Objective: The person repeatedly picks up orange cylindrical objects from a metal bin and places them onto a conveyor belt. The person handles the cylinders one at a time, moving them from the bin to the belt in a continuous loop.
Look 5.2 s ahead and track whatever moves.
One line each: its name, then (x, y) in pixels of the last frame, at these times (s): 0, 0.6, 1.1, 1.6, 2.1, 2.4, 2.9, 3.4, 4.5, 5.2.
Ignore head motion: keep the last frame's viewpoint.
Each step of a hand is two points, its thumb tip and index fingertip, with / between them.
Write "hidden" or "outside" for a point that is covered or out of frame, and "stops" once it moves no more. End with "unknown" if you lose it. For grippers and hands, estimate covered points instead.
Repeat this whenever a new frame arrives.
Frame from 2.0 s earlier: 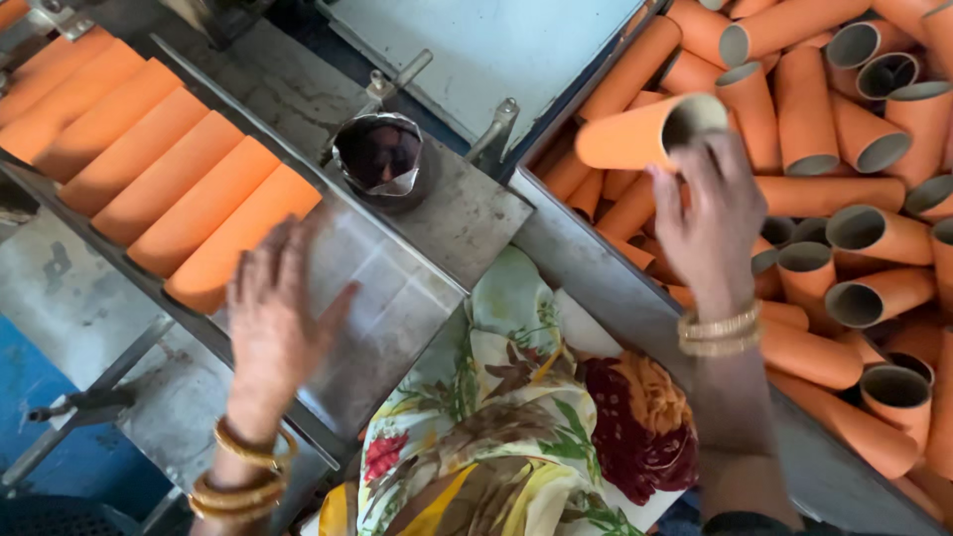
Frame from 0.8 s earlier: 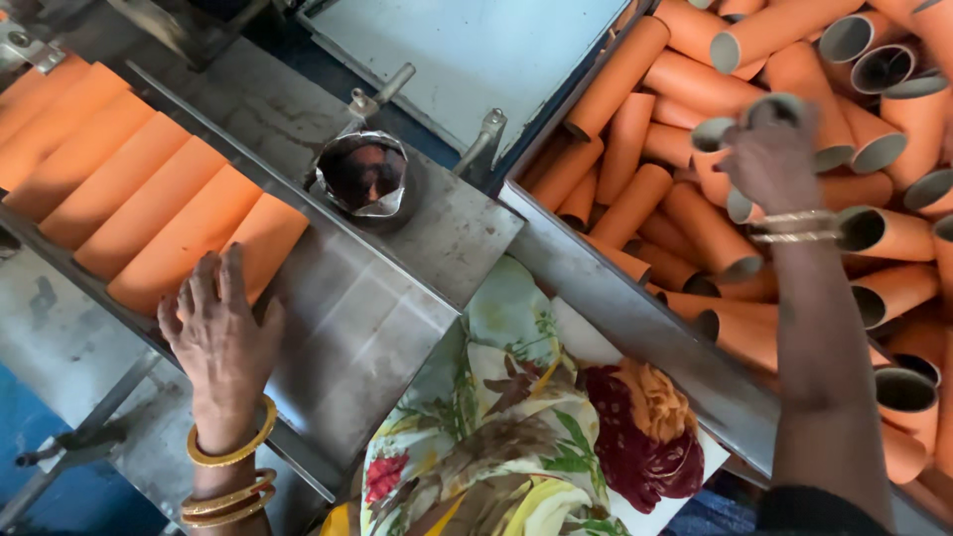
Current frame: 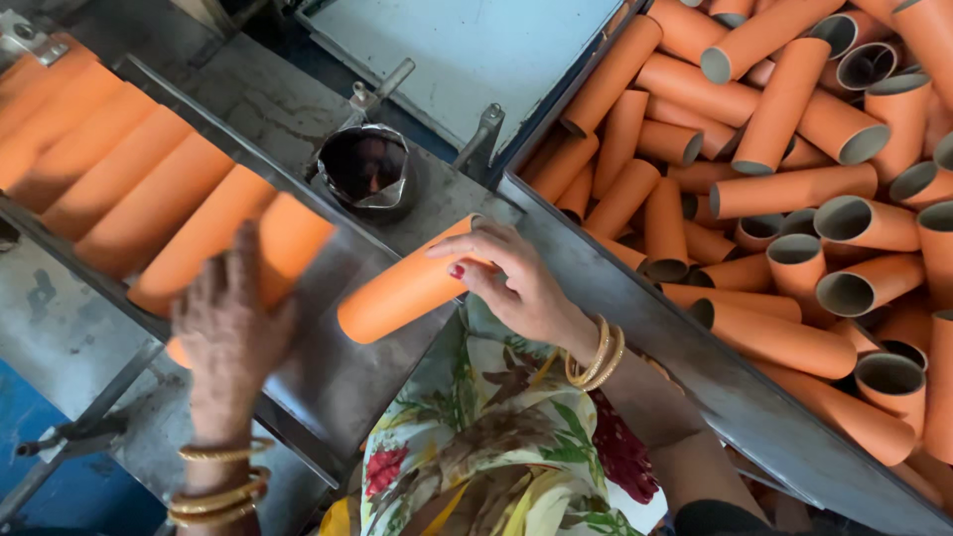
orange cardboard tube: (253, 275) (243, 249) (156, 183) stops
orange cardboard tube: (412, 283) (358, 297) (271, 247) (259, 258) (233, 261) (131, 179) stops
orange cardboard tube: (621, 199) (621, 199) (621, 199) (617, 211) (636, 101) (383, 262) (268, 256) (256, 247) (106, 193) (106, 193)
orange cardboard tube: (618, 141) (618, 141) (618, 141) (618, 141) (618, 141) (618, 141) (618, 141) (632, 141) (265, 263) (143, 224)
left hand: (299, 299)/(247, 225) (270, 266)/(222, 218) (297, 296)/(233, 219) (276, 288)/(225, 230) (322, 283)/(255, 216) (372, 306)/(325, 228) (276, 299)/(233, 238) (284, 286)/(233, 238) (256, 309)/(208, 245) (425, 340)/(386, 258)
right hand: (454, 268)/(437, 254) (402, 279)/(375, 273) (478, 171)/(467, 139) (624, 182)/(642, 156) (669, 153)/(670, 155) (424, 286)/(421, 272) (587, 118)/(583, 78) (583, 183)/(579, 131) (612, 242)/(632, 198) (631, 253)/(678, 184)

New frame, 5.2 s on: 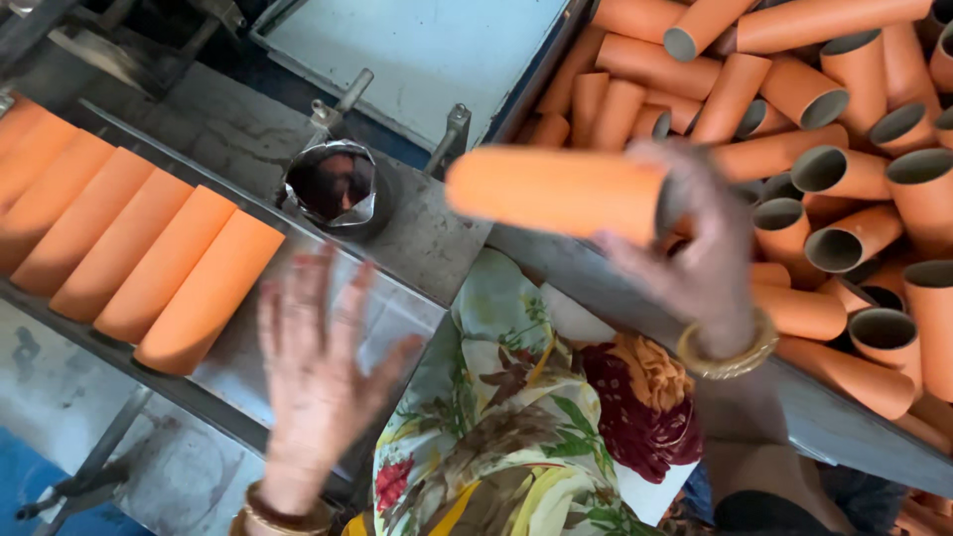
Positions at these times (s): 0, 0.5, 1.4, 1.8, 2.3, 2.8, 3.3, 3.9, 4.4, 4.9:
orange cardboard tube: (563, 194) (242, 277) (227, 271) (97, 231) stops
orange cardboard tube: (588, 112) (588, 112) (585, 149) (681, 101) (259, 282) (197, 297) (143, 257) stops
orange cardboard tube: (616, 119) (616, 119) (602, 195) (635, 191) (458, 331) (434, 323) (245, 300) (213, 282) (178, 270) (178, 270)
orange cardboard tube: hidden hidden hidden hidden hidden hidden hidden (598, 169) (363, 350) (228, 304)
left hand: (411, 342)/(359, 264) (262, 329)/(201, 269) (246, 299)/(183, 259) (385, 325)/(331, 259) (276, 323)/(225, 256) (304, 314)/(239, 262) (282, 326)/(222, 256) (232, 314)/(175, 273) (365, 361)/(329, 299) (242, 345)/(186, 312)
right hand: (603, 231)/(640, 157) (594, 138)/(612, 86) (615, 157)/(602, 143) (741, 176)/(744, 172) (537, 291)/(513, 284) (517, 297)/(486, 297) (552, 205)/(543, 179) (624, 209)/(638, 158) (397, 371)/(360, 308) (612, 180)/(616, 147)

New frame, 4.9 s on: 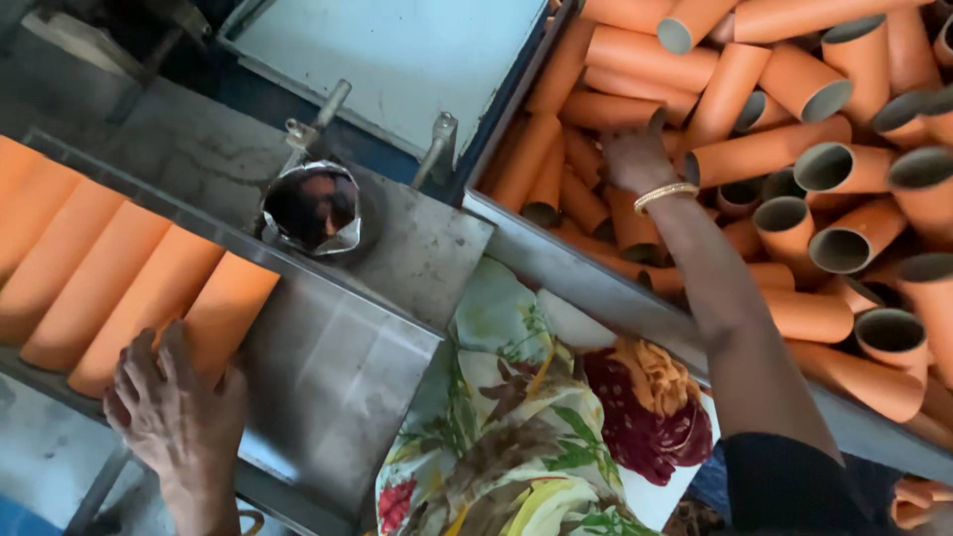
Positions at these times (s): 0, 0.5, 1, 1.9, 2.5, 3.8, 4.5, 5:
orange cardboard tube: (216, 328) (197, 315) (207, 319) (183, 310) stops
orange cardboard tube: hidden hidden hidden (621, 165) (234, 320) (152, 292) stops
orange cardboard tube: hidden hidden hidden (602, 232) (528, 337) (214, 305) (69, 244) (69, 244)
orange cardboard tube: hidden hidden hidden hidden (698, 239) (670, 193) (262, 310) (202, 302)
orange cardboard tube: hidden hidden hidden (698, 156) (698, 156) (698, 156) (698, 156) (637, 148)
left hand: (235, 363)/(174, 334) (232, 356)/(164, 334) (236, 360)/(173, 338) (383, 363)/(323, 308) (235, 358)/(180, 315) (244, 339)/(181, 302) (279, 352)/(206, 292) (225, 340)/(165, 308)
right hand: (604, 170)/(607, 135) (592, 158)/(596, 136) (563, 145)/(565, 126) (624, 219)/(629, 219) (522, 318)/(516, 323) (689, 224)/(715, 169) (616, 111)/(640, 51) (629, 156)/(642, 141)

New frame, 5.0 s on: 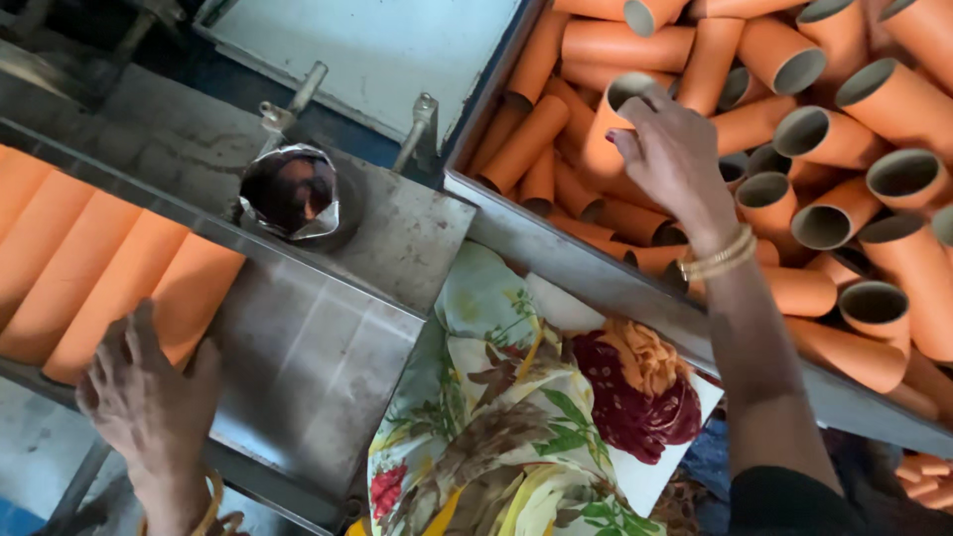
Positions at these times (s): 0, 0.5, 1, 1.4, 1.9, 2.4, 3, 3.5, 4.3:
orange cardboard tube: (182, 305) (76, 271) stops
orange cardboard tube: (615, 127) (379, 305) (181, 306) (93, 263) stops
orange cardboard tube: (744, 128) (744, 128) (644, 174) (546, 131) (349, 271) (188, 319) outside stops
orange cardboard tube: (655, 10) (655, 10) (655, 10) (655, 10) (655, 10) outside (445, 212) (196, 312) (193, 318)
left hand: (211, 342)/(146, 313) (381, 350)/(327, 274) (210, 359)/(135, 314) (343, 354)/(250, 287) (362, 355)/(301, 283) (217, 374)/(138, 323) (417, 335)/(354, 251) (236, 362)/(140, 307) (213, 358)/(132, 311)
right hand: (615, 137)/(627, 120) (462, 279)/(448, 249) (672, 150)/(676, 121) (583, 155)/(563, 149) (439, 232)/(414, 227) (643, 26)/outside (518, 201)/(492, 169) (622, 38)/outside (646, 21)/outside

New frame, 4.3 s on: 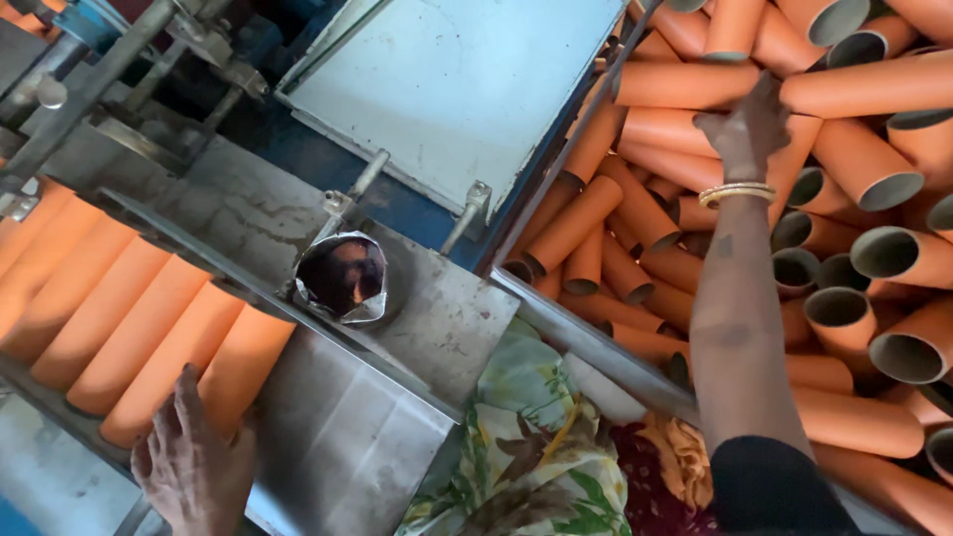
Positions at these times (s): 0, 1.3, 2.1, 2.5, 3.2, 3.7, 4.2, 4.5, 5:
orange cardboard tube: (235, 380) (171, 357) (89, 344) stops
orange cardboard tube: (685, 85) (647, 113) (118, 490) (180, 374) (169, 351) (147, 365) (83, 402) stops
orange cardboard tube: (677, 131) (669, 148) (211, 479) (240, 406) (230, 371) (209, 375) (123, 438) stops
orange cardboard tube: hidden hidden hidden (564, 208) (564, 208) (599, 163) (370, 373) (218, 368) (189, 384)
orange cardboard tube: hidden hidden (732, 188) (732, 188) (732, 188) (732, 188) (732, 188) (750, 176) (712, 190)
left hand: (249, 414)/(182, 367) (239, 390)/(170, 362) (259, 463)/(138, 415) (218, 395)/(148, 351) (253, 389)/(174, 333) (257, 384)/(174, 334) (369, 418)/(327, 346) (240, 401)/(173, 359) (277, 407)/(212, 357)
right hand: (702, 98)/(745, 65) (705, 92)/(717, 85) (289, 344)/(262, 320) (342, 323)/(306, 281) (605, 189)/(616, 138) (604, 176)/(606, 162) (481, 335)/(468, 320) (679, 229)/(689, 189) (754, 174)/(752, 149)

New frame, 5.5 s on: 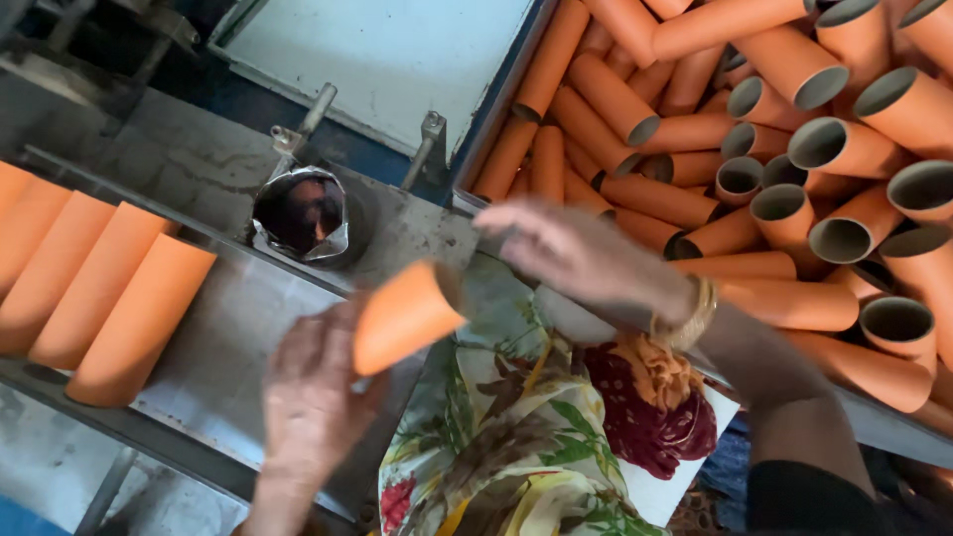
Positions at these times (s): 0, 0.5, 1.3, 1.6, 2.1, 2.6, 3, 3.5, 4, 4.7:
orange cardboard tube: (405, 317) (181, 324) (81, 330) outside stops
orange cardboard tube: (614, 98) (611, 99) (616, 11) (214, 291) (168, 335) (115, 334) (100, 325) (27, 345) stops
orange cardboard tube: (593, 130) (593, 130) (582, 80) (300, 328) (237, 351) (189, 346) (178, 337) (83, 382) stops
orange cardboard tube: (548, 167) (548, 167) (548, 167) (548, 167) (548, 167) (548, 167) (534, 173) (430, 330) (185, 331) (156, 356)
orange cardboard tube: hidden hidden hidden (728, 329) (728, 329) (728, 329) (728, 329) (728, 329) (735, 294) (554, 257)
left hand: (381, 367)/(357, 288) (195, 377)/(130, 335) (174, 329)/(81, 313) (208, 386)/(111, 341) (263, 388)/(164, 331) (239, 376)/(146, 338) (230, 370)/(145, 338) (422, 399)/(385, 337) (215, 368)/(138, 325) (417, 387)/(361, 307)
right hand: (505, 248)/(481, 218) (637, 147)/(616, 112) (693, 62)/(675, 50) (371, 256)/(354, 243) (302, 263)/(282, 255) (556, 210)/(545, 177) (555, 156)/(555, 151) (541, 325)/(508, 286) (658, 282)/(658, 241) (656, 216)/(621, 214)

